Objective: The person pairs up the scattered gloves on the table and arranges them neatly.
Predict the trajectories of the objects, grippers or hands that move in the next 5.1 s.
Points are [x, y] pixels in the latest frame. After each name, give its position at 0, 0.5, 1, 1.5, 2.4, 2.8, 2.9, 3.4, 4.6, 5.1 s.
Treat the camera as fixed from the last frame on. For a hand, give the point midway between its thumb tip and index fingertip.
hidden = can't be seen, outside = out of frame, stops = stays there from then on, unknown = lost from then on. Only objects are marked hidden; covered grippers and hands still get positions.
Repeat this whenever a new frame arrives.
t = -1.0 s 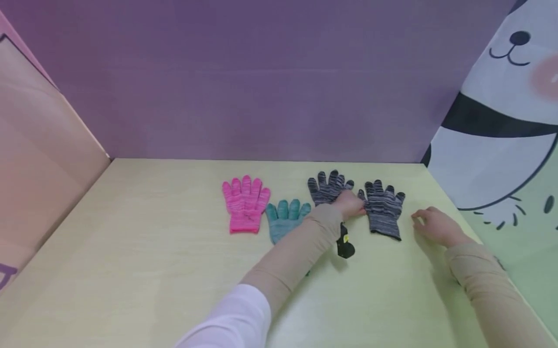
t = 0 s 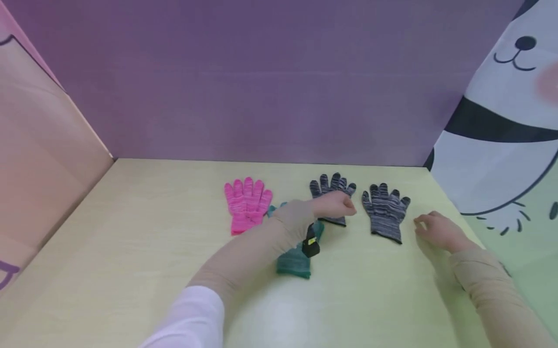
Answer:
black and gray striped knit glove: [386, 212] [386, 212] [386, 212] [386, 212] [386, 212] [383, 207] [383, 206] [384, 206] [383, 190] [366, 166]
left hand: [357, 210] [331, 218] [321, 227] stops
right hand: [418, 226] [418, 226] [418, 227] [414, 220] [383, 215] [376, 222] [376, 223] [376, 225] [391, 193] [379, 164]

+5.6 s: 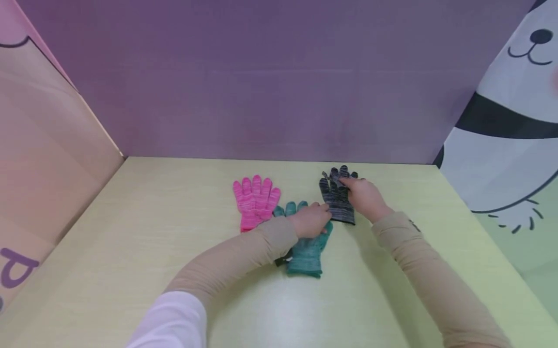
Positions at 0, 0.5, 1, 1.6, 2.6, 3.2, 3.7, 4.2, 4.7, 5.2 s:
black and gray striped knit glove: [338, 184] [342, 189] [342, 190] [343, 193] [342, 194] [342, 195] [339, 196] stops
right hand: [348, 183] [335, 203] [343, 211] [342, 218] [343, 213] [346, 213] [344, 205] [332, 181] stops

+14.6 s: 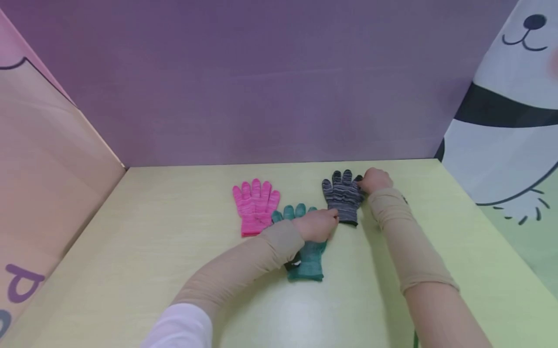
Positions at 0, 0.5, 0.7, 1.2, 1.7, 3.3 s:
right hand: [363, 184] [375, 181] [376, 187] [366, 194] [362, 190] unknown

